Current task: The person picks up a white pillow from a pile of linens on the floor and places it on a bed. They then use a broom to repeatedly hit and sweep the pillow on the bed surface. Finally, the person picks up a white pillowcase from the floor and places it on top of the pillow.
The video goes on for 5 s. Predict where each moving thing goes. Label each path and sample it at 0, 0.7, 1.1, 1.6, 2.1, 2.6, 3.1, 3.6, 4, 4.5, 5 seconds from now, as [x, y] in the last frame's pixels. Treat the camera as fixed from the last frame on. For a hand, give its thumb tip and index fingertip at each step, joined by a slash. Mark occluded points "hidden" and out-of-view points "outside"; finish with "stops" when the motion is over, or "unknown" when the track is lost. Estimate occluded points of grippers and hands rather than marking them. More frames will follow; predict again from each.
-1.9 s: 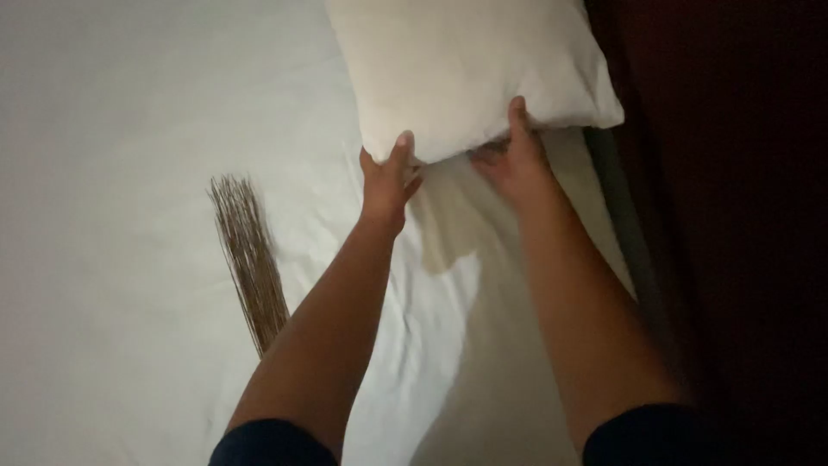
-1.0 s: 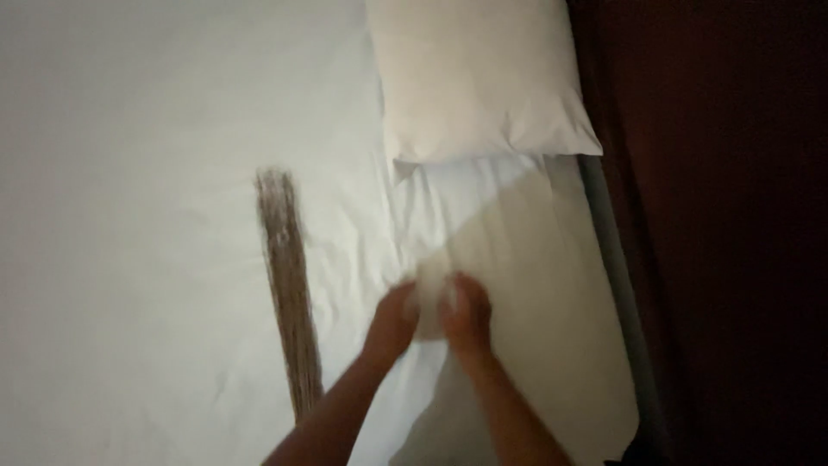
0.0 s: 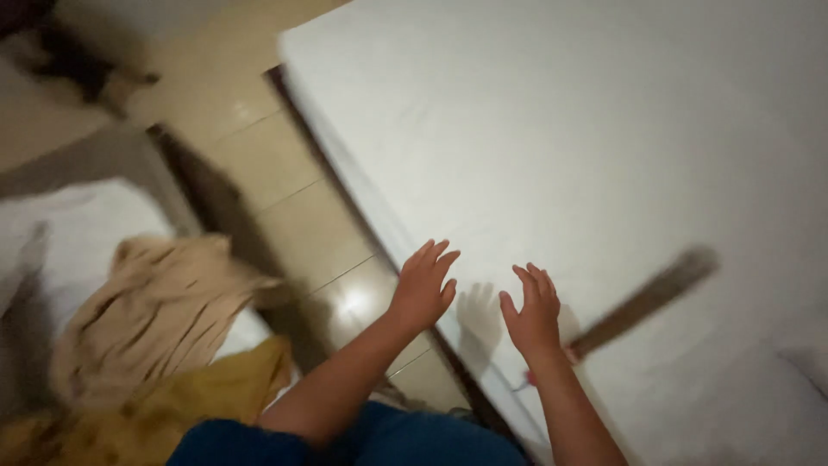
stained cream-white pillow: hidden outside outside outside outside outside outside outside outside outside [215, 152]
left hand: [452, 284]/[457, 254] [181, 303]/[148, 281] [52, 361]/[6, 349] outside outside outside outside outside outside outside/[45, 365] [128, 204]/[124, 240]
right hand: [503, 295]/[515, 269] [227, 267]/[206, 233] [119, 309]/[82, 275] [3, 338]/outside outside [7, 388]/outside outside outside [8, 384]/outside [27, 145]/[11, 147] [338, 146]/[328, 148]

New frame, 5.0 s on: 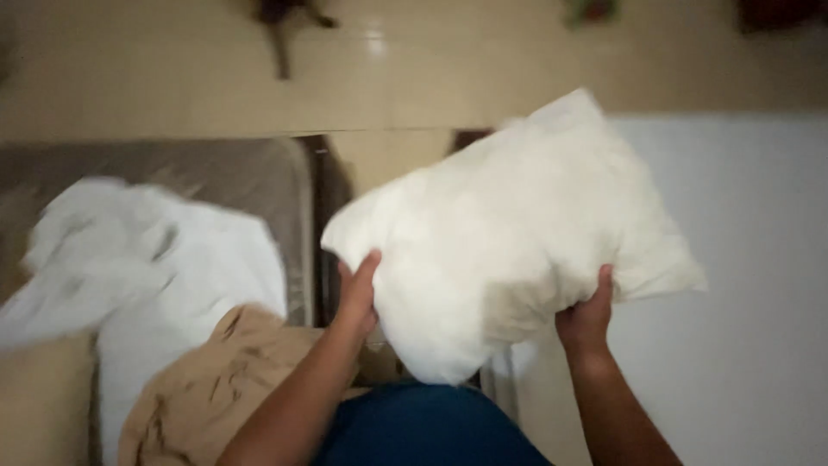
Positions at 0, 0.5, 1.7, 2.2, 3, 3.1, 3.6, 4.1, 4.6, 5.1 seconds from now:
stained cream-white pillow: [505, 233] [782, 438] outside outside outside outside outside outside outside outside
left hand: [385, 236]/[344, 249] [655, 290]/[634, 235] [604, 443]/[615, 393] outside/[623, 464] outside outside/[559, 427] outside/[552, 440] outside/[548, 437] outside/[550, 434] outside/[546, 436]
right hand: [612, 267]/[582, 251] outside outside outside outside outside outside outside outside outside

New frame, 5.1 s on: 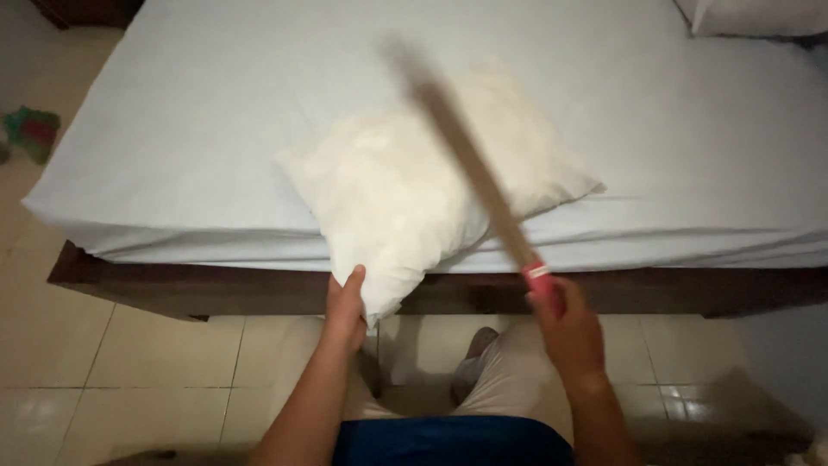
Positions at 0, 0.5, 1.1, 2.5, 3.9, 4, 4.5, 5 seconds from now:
stained cream-white pillow: [433, 184] [435, 191] [431, 186] [454, 171] [444, 128] [443, 124] [420, 160] [420, 177]
stick broom with red handle: [479, 179] [519, 166] [510, 140] [397, 224] [487, 178] [486, 173] [463, 174] [451, 196]
left hand: [364, 258]/[346, 258] [389, 259]/[344, 239] [384, 262]/[337, 241] [357, 240]/[325, 235] [375, 180]/[370, 131] [363, 167]/[369, 128] [366, 224]/[374, 209] [395, 214]/[375, 170]
right hand: [533, 293]/[554, 280] [553, 283]/[578, 277] [520, 251]/[538, 240] [501, 313]/[513, 286] [526, 293]/[549, 284] [528, 299]/[545, 284] [502, 312]/[519, 294] [499, 313]/[517, 292]

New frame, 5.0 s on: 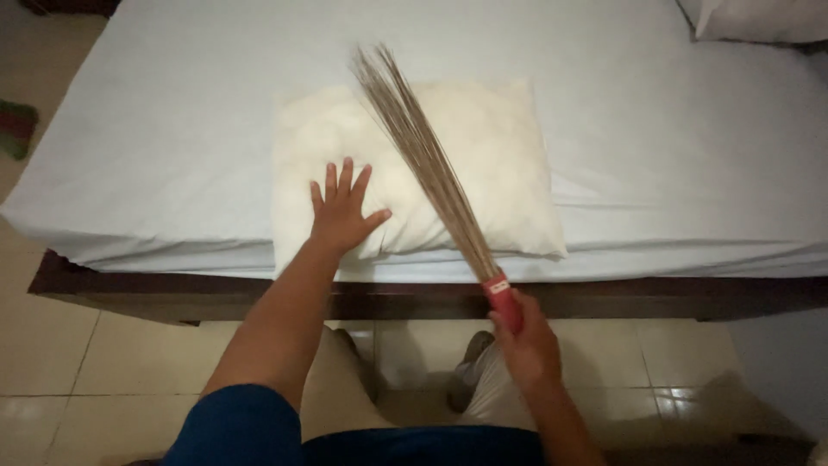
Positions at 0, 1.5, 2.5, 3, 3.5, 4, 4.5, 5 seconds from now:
stained cream-white pillow: [414, 175] [412, 166] [412, 162] [410, 165] [416, 160] stops
stick broom with red handle: [446, 194] [473, 171] [493, 179] [511, 187] [504, 173] [487, 173] [384, 187] [510, 156]
left hand: [388, 213]/[368, 168] [339, 162]/[295, 132] [330, 165]/[283, 134] [322, 161]/[279, 134] [311, 151]/[284, 133] [330, 162]/[280, 136] [295, 151]/[263, 142] [316, 161]/[284, 178]
right hand: [494, 316]/[514, 294] [494, 306]/[512, 291] [485, 306]/[504, 296] [504, 305]/[515, 295] [520, 295]/[541, 285] [508, 302]/[525, 292] [449, 328]/[462, 304] [510, 269]/[527, 257]

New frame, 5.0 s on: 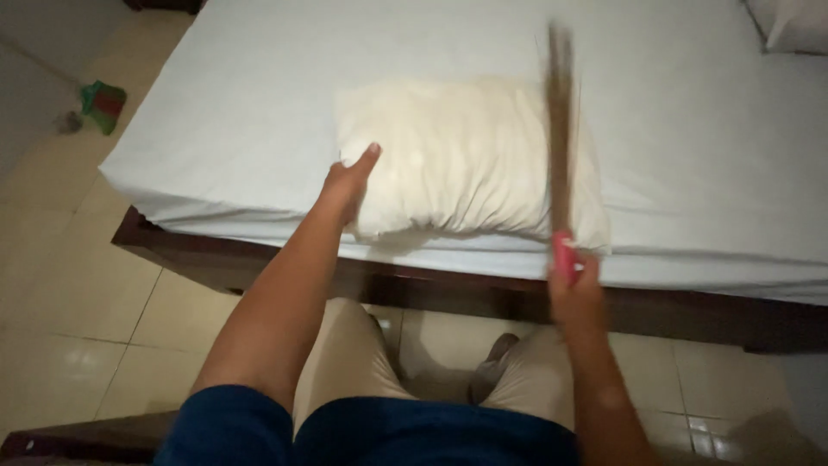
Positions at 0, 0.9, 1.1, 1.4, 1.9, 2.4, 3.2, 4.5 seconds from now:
stained cream-white pillow: [468, 158] [574, 56] [629, 4] [480, 140] [466, 149] [483, 150] [478, 151] [471, 150]
stick broom with red handle: [560, 155] [612, 92] [735, 105] [518, 133] [515, 153] [508, 199] [463, 181] [607, 181]
right hand: [553, 266]/[571, 256] [547, 244]/[576, 229] [578, 251]/[612, 242] [521, 304]/[543, 282] [517, 309]/[539, 288] [576, 315]/[589, 296] [519, 293]/[540, 276] [587, 290]/[614, 284]

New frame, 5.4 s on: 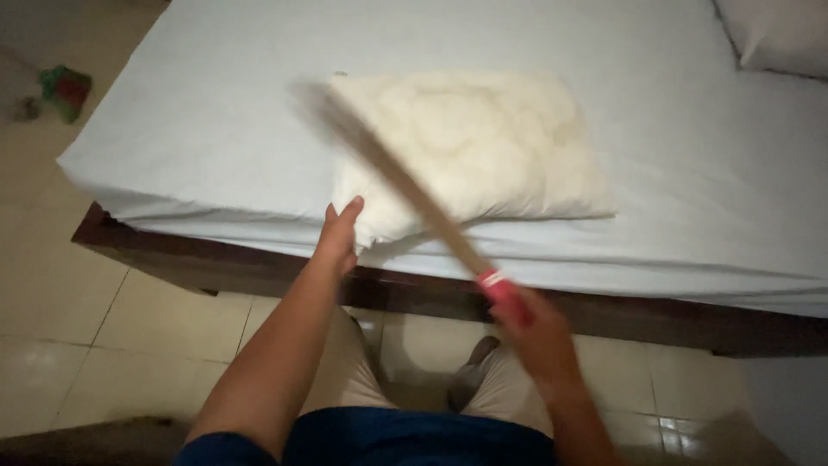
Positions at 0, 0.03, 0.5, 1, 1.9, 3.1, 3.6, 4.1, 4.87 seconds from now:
stained cream-white pillow: [466, 149] [466, 150] [470, 145] [462, 120] [436, 42] [410, 118] [416, 120] [412, 126] [375, 147]
stick broom with red handle: [417, 201] [445, 191] [416, 193] [559, 117] [528, 113] [519, 186] [518, 189] [517, 193] [472, 167]
left hand: [359, 197]/[340, 201] [361, 198]/[348, 198] [369, 171]/[376, 180] unknown
right hand: [501, 311]/[510, 287] [517, 302]/[523, 283] [489, 324]/[506, 296] [529, 290]/[551, 268] [499, 297]/[523, 275] [503, 298]/[510, 288] [496, 307]/[506, 295] [495, 308]/[504, 300] [479, 312]/[493, 294]

